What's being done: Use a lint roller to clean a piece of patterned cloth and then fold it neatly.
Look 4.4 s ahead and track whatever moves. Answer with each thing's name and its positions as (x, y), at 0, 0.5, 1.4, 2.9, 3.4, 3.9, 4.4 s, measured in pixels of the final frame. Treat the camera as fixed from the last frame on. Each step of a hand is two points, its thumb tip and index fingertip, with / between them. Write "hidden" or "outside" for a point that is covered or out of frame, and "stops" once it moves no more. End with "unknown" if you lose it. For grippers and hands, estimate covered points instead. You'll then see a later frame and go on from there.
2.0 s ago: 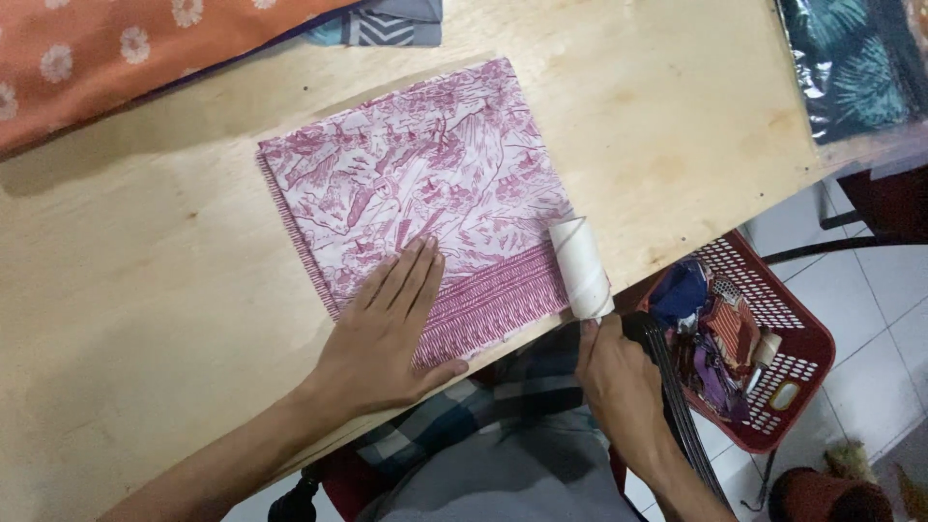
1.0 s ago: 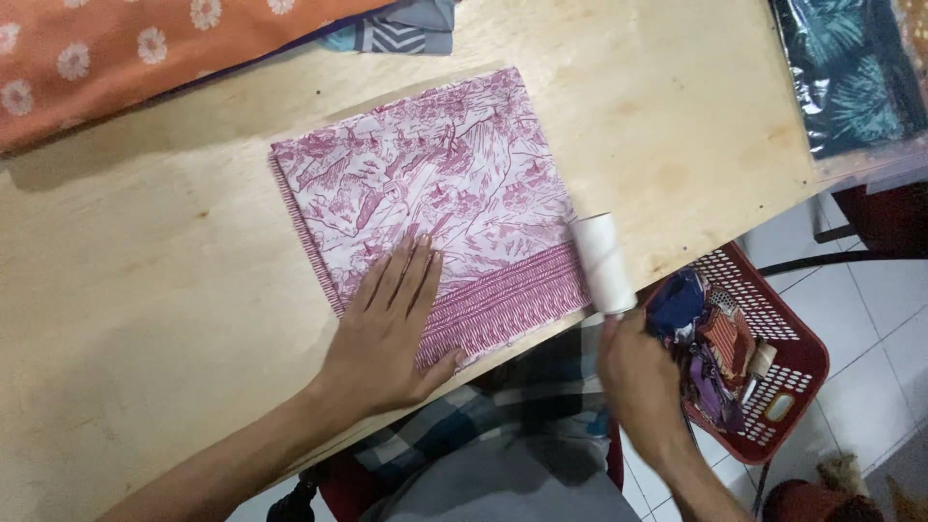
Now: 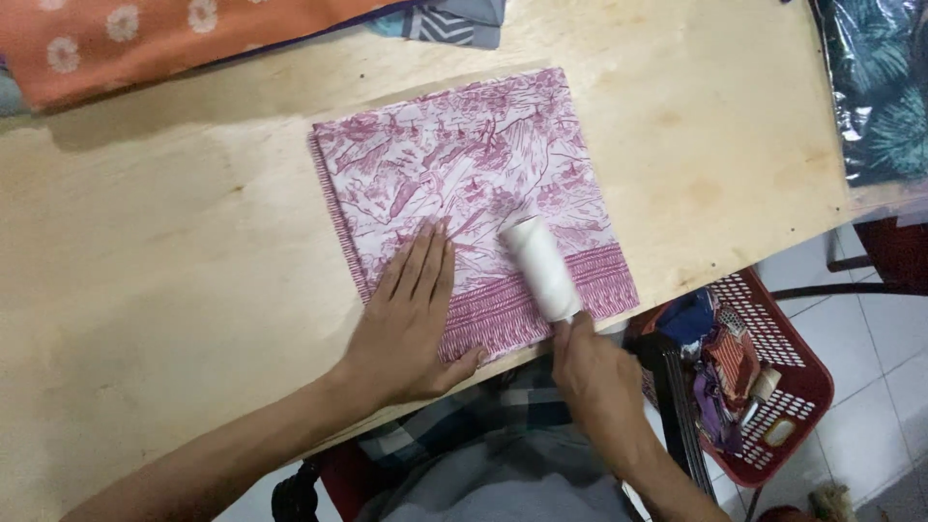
white lint roller: (548, 281) (586, 282) (580, 298) (515, 277) (570, 237) (542, 215) (511, 213)
left hand: (487, 346)/(449, 245) (485, 339)/(452, 224) (489, 359)/(467, 262) (452, 287)/(428, 204) (457, 292)/(427, 208) (450, 248)/(412, 172) (456, 248)/(413, 165)
right hand: (567, 326)/(587, 332) (583, 363)/(583, 349) (584, 360)/(590, 374) (539, 335)/(547, 338) (576, 302)/(590, 314) (556, 279)/(572, 295) (533, 260)/(557, 278)

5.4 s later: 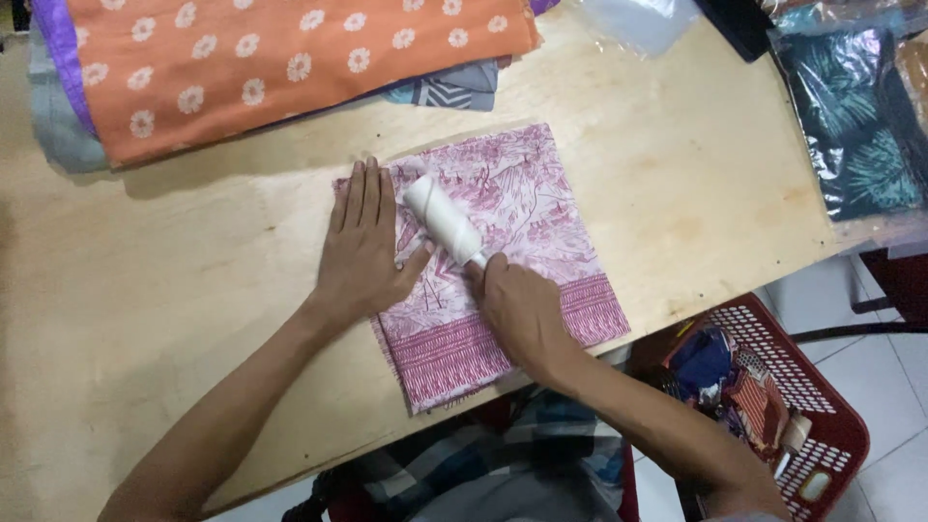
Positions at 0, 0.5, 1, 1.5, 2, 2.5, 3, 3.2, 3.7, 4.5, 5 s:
white lint roller: (451, 231) (579, 161) (429, 209) (550, 147) (483, 251) (526, 287) (542, 312) (525, 320) (437, 399) (438, 281) (404, 200)
left hand: (431, 248)/(388, 176) (432, 252)/(385, 179) (416, 233)/(383, 170) (416, 233)/(384, 175) (451, 240)/(459, 187) (457, 274)/(438, 222) (463, 350)/(424, 287) (459, 398)/(421, 336) (414, 444)/(378, 392) (544, 355)/(560, 337) (543, 350)/(580, 321)
right hand: (471, 269)/(497, 287) (576, 210)/(589, 228) (458, 257)/(470, 266) (566, 204)/(573, 212) (509, 313)/(501, 306) (542, 354)/(538, 330) (564, 378)/(563, 348) (547, 381)/(543, 363) (492, 451)/(482, 433) (483, 270)/(493, 261) (450, 187)/(452, 181)

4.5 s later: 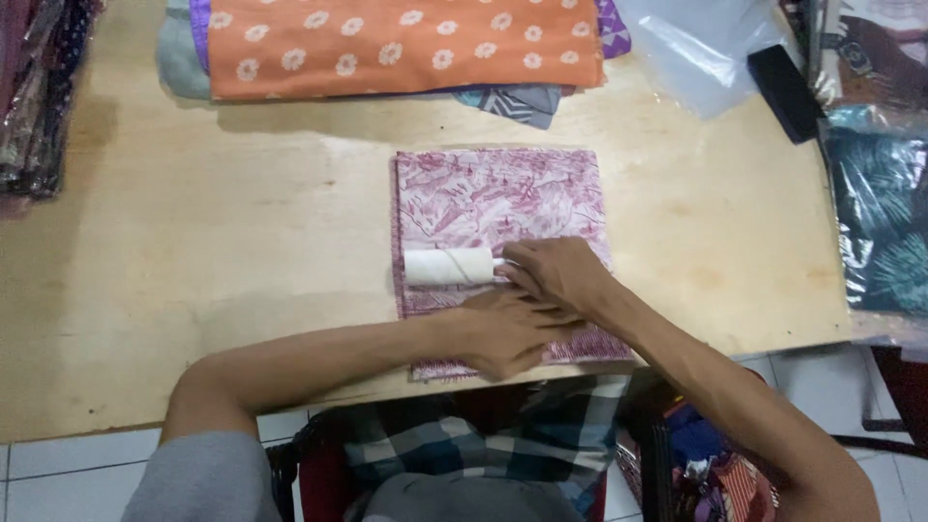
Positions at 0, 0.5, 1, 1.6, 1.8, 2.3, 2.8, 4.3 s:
white lint roller: (461, 267) (446, 192) (497, 104) (483, 209) (494, 203) (589, 185) (506, 234) (583, 265)
left hand: (543, 354)/(562, 344) (543, 352)/(583, 332) (544, 303)/(556, 277) (458, 217)/(445, 157) (463, 218)/(450, 156) (468, 220)/(452, 158) (467, 232)/(461, 177) (485, 282)/(466, 213)
right hand: (505, 266)/(515, 261) (491, 190)/(494, 186) (506, 155)/(523, 166) (491, 259)/(502, 262) (511, 255)/(514, 264) (580, 222)/(590, 243) (512, 283)/(524, 295) (582, 316)/(594, 337)

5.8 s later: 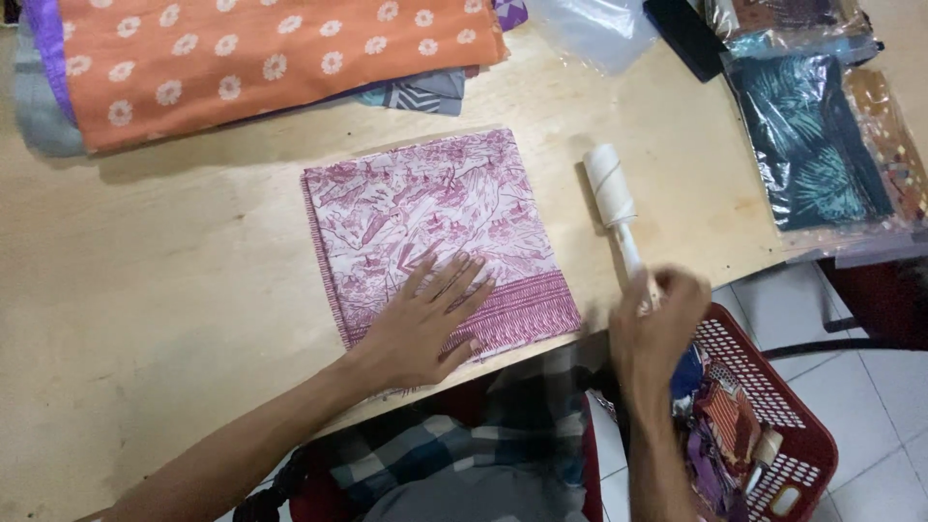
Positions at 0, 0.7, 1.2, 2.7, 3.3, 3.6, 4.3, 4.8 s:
pink and white patterned cloth: (439, 254) (439, 254) (439, 254) (502, 259) (471, 65) (450, 192) (451, 253) (453, 239)
left hand: (476, 346)/(492, 285) (485, 345)/(502, 288) (405, 242)/(401, 194) (404, 127)/(418, 118) (229, 10)/(269, 20) (306, 278)/(334, 239) (348, 371)/(360, 348) (348, 174)/(329, 163)
right hand: (636, 276)/(652, 282) (540, 362)/(544, 353) (565, 405)/(569, 400) (628, 328)/(611, 299) (637, 44)/(609, 18) (551, 248)/(528, 222) (543, 347)/(522, 307) (500, 161)/(506, 144)

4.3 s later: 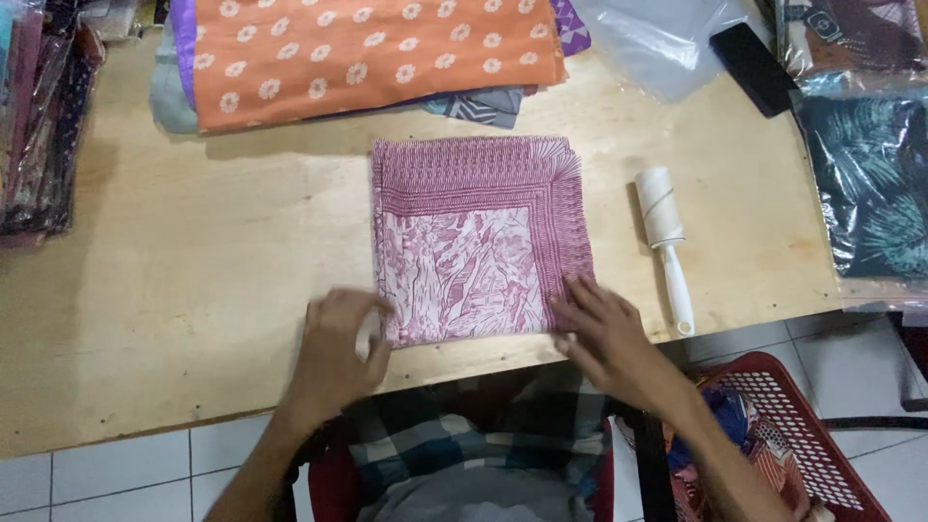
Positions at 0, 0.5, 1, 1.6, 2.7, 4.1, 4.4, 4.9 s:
pink and white patterned cloth: (483, 236) (490, 232) (491, 234) (485, 230) (487, 222) (483, 217) stops
left hand: (376, 332)/(389, 314) (402, 165)/(386, 153) (392, 153)/(381, 150) (447, 201)/(447, 171) (432, 171)/(429, 154) (397, 136)/(386, 134) (398, 132)/(386, 132) (462, 240)/(449, 197)
right hand: (563, 339)/(545, 297) (542, 163)/(549, 148) (549, 146)/(562, 140) (516, 194)/(516, 164) (532, 152)/(530, 129) (544, 127)/(549, 124) (541, 132)/(550, 130) (493, 238)/(496, 199)

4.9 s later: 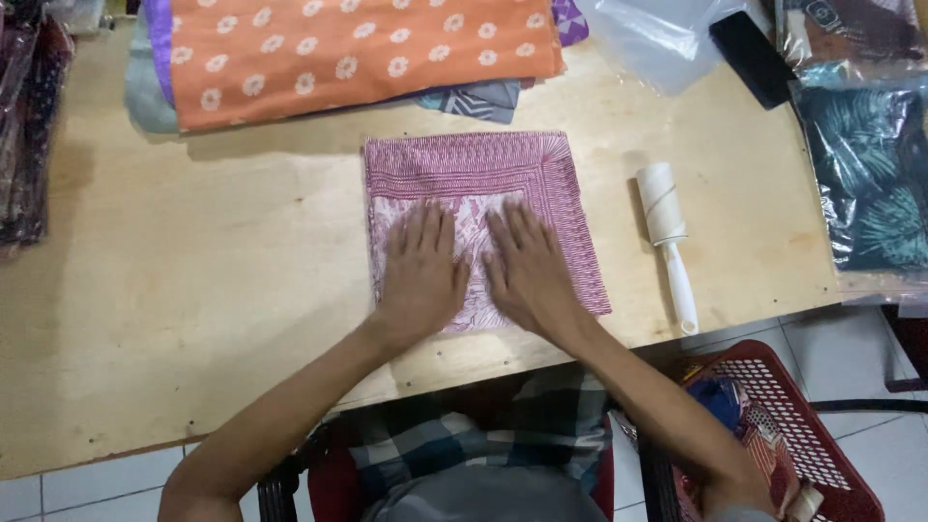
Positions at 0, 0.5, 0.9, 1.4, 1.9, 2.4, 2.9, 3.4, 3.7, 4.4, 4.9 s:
left hand: (459, 254)/(444, 209) (435, 264)/(399, 220) (428, 309)/(412, 259) (385, 333)/(373, 306) (400, 347)/(380, 338) (393, 343)/(380, 333) (435, 361)/(432, 311) (458, 326)/(460, 314) (456, 337)/(487, 299) (396, 320)/(394, 267) (442, 215)/(416, 169)
right hand: (491, 252)/(493, 210) (522, 257)/(532, 216) (484, 285)/(477, 236) (459, 357)/(443, 306) (455, 374)/(433, 319) (457, 370)/(436, 317) (464, 350)/(448, 300) (429, 283)/(392, 260) (400, 269)/(370, 240) (415, 200)/(406, 155) (503, 210)/(505, 166)

